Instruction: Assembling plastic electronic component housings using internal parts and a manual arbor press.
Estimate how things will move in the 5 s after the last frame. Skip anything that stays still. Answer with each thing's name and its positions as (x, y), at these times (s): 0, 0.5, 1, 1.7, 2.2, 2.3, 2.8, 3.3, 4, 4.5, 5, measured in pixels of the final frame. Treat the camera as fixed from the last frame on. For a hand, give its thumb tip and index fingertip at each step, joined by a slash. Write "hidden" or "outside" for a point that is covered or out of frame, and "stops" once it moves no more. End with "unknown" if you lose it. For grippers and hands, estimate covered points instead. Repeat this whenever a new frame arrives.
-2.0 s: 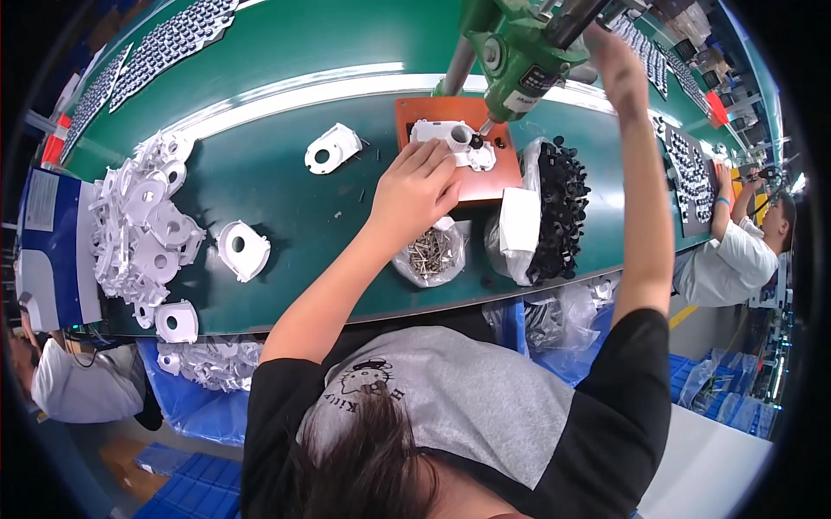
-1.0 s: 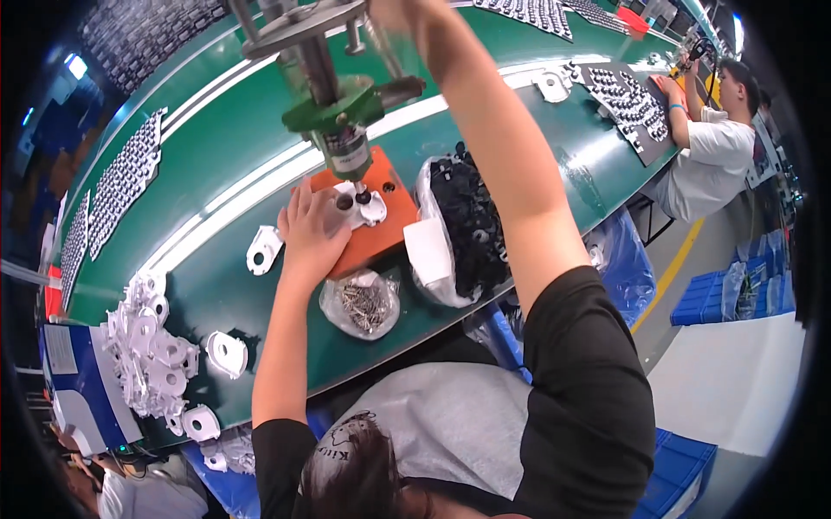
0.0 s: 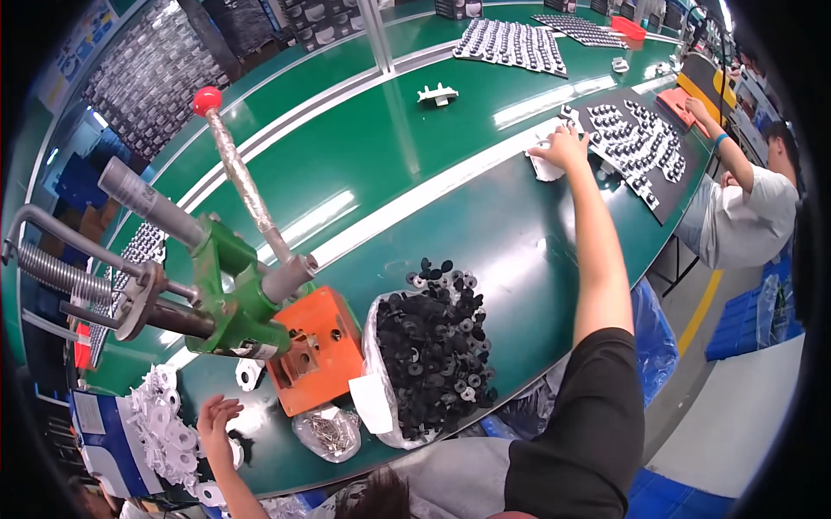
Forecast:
white plastic housing: (215, 324) (176, 305) (176, 305) (176, 305) (176, 305) (176, 305) (176, 305) hidden hidden hidden hidden
white plastic housing: (547, 162) (564, 220) (523, 263) (429, 395) (268, 506) (275, 507) (320, 480) (318, 475) (303, 349) (294, 362) (291, 365)
white plastic housing: hidden (588, 188) (550, 229) (527, 266) (499, 307) stops
white plastic housing: hidden (551, 191) (500, 230) (479, 272) stops
white plastic cover plate: (234, 452) (230, 444) (221, 451) (238, 430) (283, 478) (283, 467) (316, 478) (316, 473) hidden hidden hidden
small black plastic part: hidden hidden hidden hidden hidden hidden hidden hidden (494, 369) (388, 332) (317, 338)
left hand: (222, 409)/(221, 396) (217, 433)/(211, 425) (260, 383)/(244, 358) (244, 444)/(228, 430) (313, 484)/(277, 446) (312, 474)/(266, 443) (329, 482)/(316, 472) (335, 494)/(316, 473) (278, 331)/(273, 324) (327, 378)/(296, 345) (334, 380)/(295, 346)
right hand: (531, 152)/(550, 138) (558, 200)/(561, 189) (551, 244)/(551, 217) (456, 414)/(488, 319) (306, 500)/(247, 433) (297, 503)/(258, 417) (310, 458)/(298, 428) (305, 429)/(321, 432) (496, 367)/(503, 356) (407, 332)/(406, 317) (330, 340)/(327, 330)

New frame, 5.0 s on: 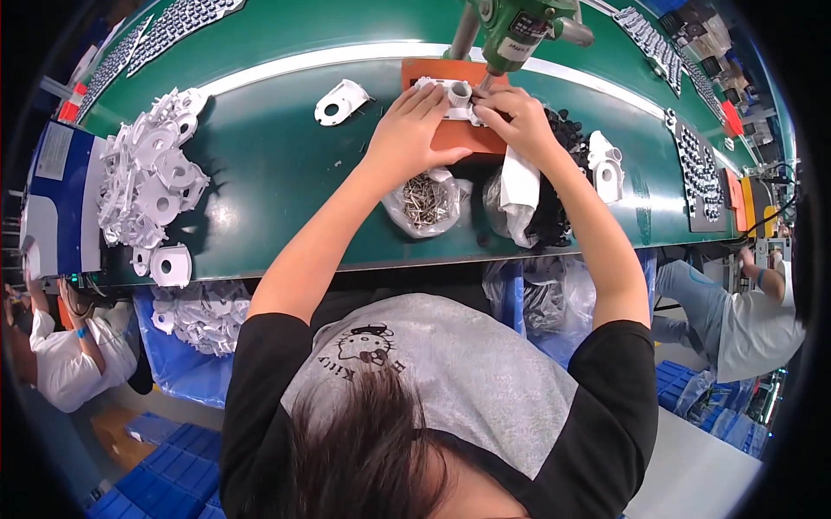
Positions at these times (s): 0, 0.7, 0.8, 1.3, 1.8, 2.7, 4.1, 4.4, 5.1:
metal press lever with red knob: (579, 0) (579, 0) (579, 0) (579, 0) hidden hidden (576, 0) (614, 105) (589, 3)
white plastic housing: (452, 101) (456, 100) (455, 102) (457, 101) (457, 100) (457, 99) (458, 95) (446, 99) (473, 99)
left hand: (461, 148)/(444, 95) (444, 127)/(442, 98) stops
right hand: (481, 110)/(481, 102) (412, 199)/(412, 190) (408, 200)/(407, 188) (449, 157)/(445, 148) (491, 93)/(491, 89) (490, 95)/(488, 92) unknown

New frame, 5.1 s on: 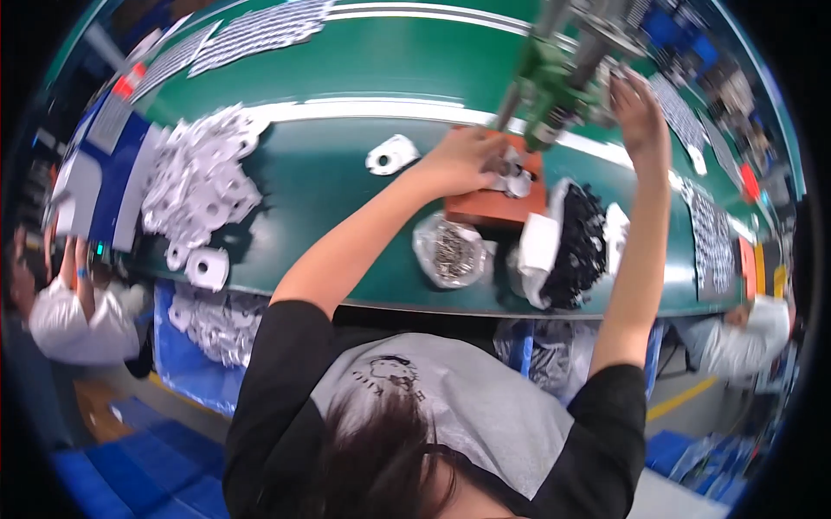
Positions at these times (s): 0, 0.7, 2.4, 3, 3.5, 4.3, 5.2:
white plastic housing: (504, 170) (496, 66) stops
white plastic housing: (615, 247) (625, 241) (477, 192) (496, 216) (487, 211) (492, 172) (490, 170)
white plastic cover plate: hidden hidden (453, 200) (469, 211) (470, 215) hidden hidden
small black plastic part: hidden hidden hidden hidden hidden (594, 221) (517, 169)
left hand: (493, 177)/(498, 146) (290, 126)/(267, 98) (432, 212)/(447, 194) (479, 261)/(457, 201) (467, 245)/(456, 201) (475, 150)/(484, 141) (479, 220)/(489, 184)
right hand: (649, 93)/(629, 80) (625, 259)/(637, 255) (461, 260)/(448, 233) (488, 234)/(516, 196) (509, 245)/(508, 209) (592, 231)/(595, 224) (527, 168)/(528, 165)

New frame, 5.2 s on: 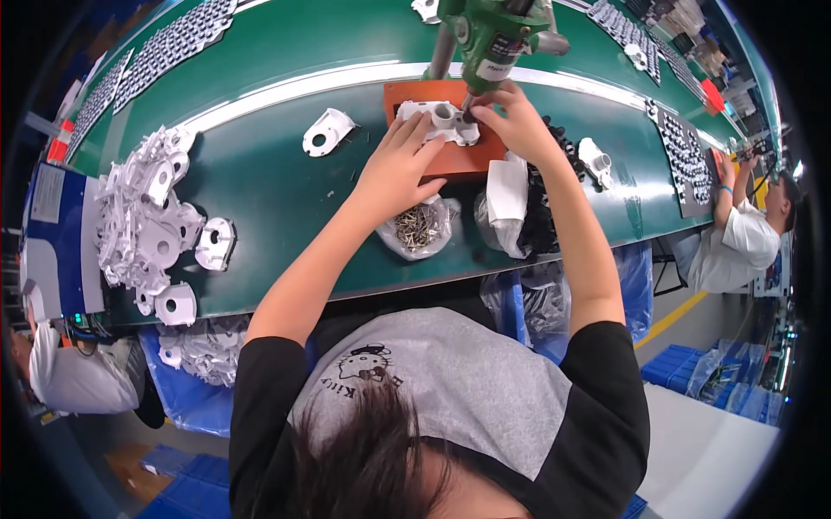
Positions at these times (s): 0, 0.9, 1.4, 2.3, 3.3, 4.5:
left hand: (438, 177)/(441, 138) (442, 172)/(442, 131) (433, 159)/(439, 134) stops
right hand: (480, 113)/(481, 109) (470, 126)/(478, 115) (421, 231)/(424, 224) (478, 121)/(476, 112) (469, 115)/(471, 108) (717, 239)/(699, 215)

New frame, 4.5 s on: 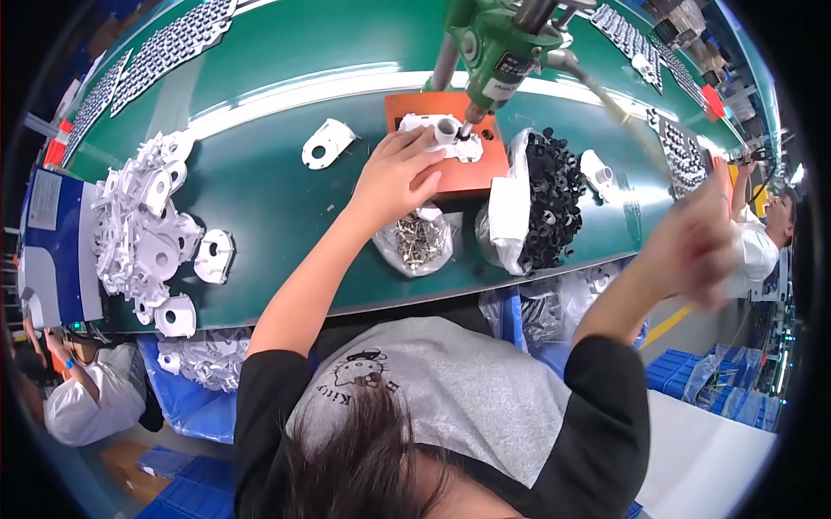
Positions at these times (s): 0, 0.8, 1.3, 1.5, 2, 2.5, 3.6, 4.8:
metal press lever with red knob: (626, 122) (537, 21) (542, 31) (535, 29) (588, 156) (526, 19) (550, 29) (550, 29)
white plastic housing: (441, 136) (430, 129) (433, 134) (430, 137) (433, 135) (380, 109) (353, 9) (353, 9)
white plastic housing: (599, 175) (599, 175) (599, 175) hidden hidden hidden (614, 182) (510, 190)
white plastic cover plate: (214, 256) (214, 256) (214, 256) (214, 256) (214, 256) (214, 256) (200, 258) (484, 200)
left hand: (432, 176)/(440, 154) (441, 145)/(428, 114) (441, 141)/(437, 106) (439, 142)/(436, 108) (434, 142)/(431, 113) (419, 119)/(415, 76) (243, 230)/(214, 197) (441, 203)/(424, 172)
right hand: (712, 257)/(696, 233) (585, 29)/(564, 23) outside outside (621, 298)/(603, 291) outside (603, 173)/(613, 170) (498, 171)/(493, 130)

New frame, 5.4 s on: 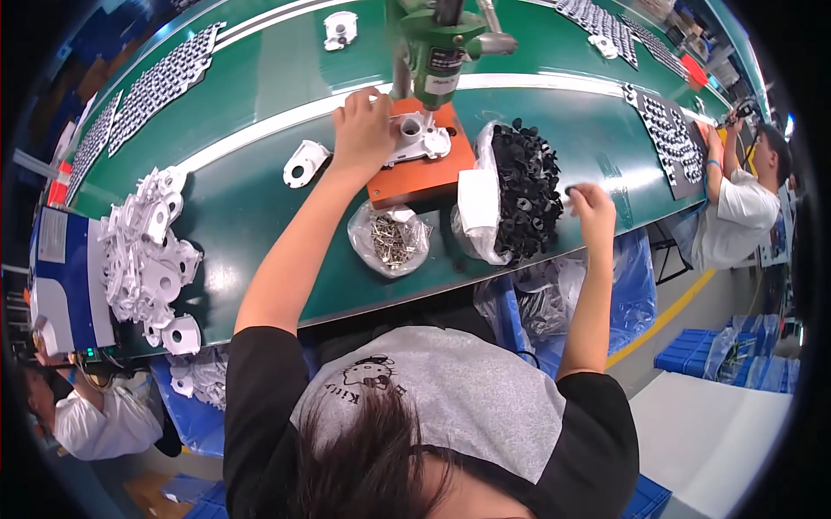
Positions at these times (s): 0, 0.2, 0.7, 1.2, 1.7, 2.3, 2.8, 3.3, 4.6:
metal press lever with red knob: (490, 16) (490, 16) (490, 16) hidden hidden hidden hidden hidden (568, 76)
small black plastic part: (571, 191) (478, 142) (429, 132) (430, 131) (425, 133) stops
left hand: (394, 120)/(387, 103) (391, 144)/(390, 125) (401, 156)/(397, 129) (403, 158)/(403, 141) (399, 153)/(401, 137) (398, 156)/(397, 138) (400, 156)/(401, 131) (401, 157)/(402, 133) (391, 160)/(390, 144)
right hand: (571, 191)/(570, 188) (491, 139)/(489, 133) (435, 121)/(433, 117) (425, 131)/(437, 109) (395, 237)/(392, 228) (426, 189)/(407, 189) (436, 120)/(439, 117) (435, 135)/(437, 127) (642, 89)/(608, 87)

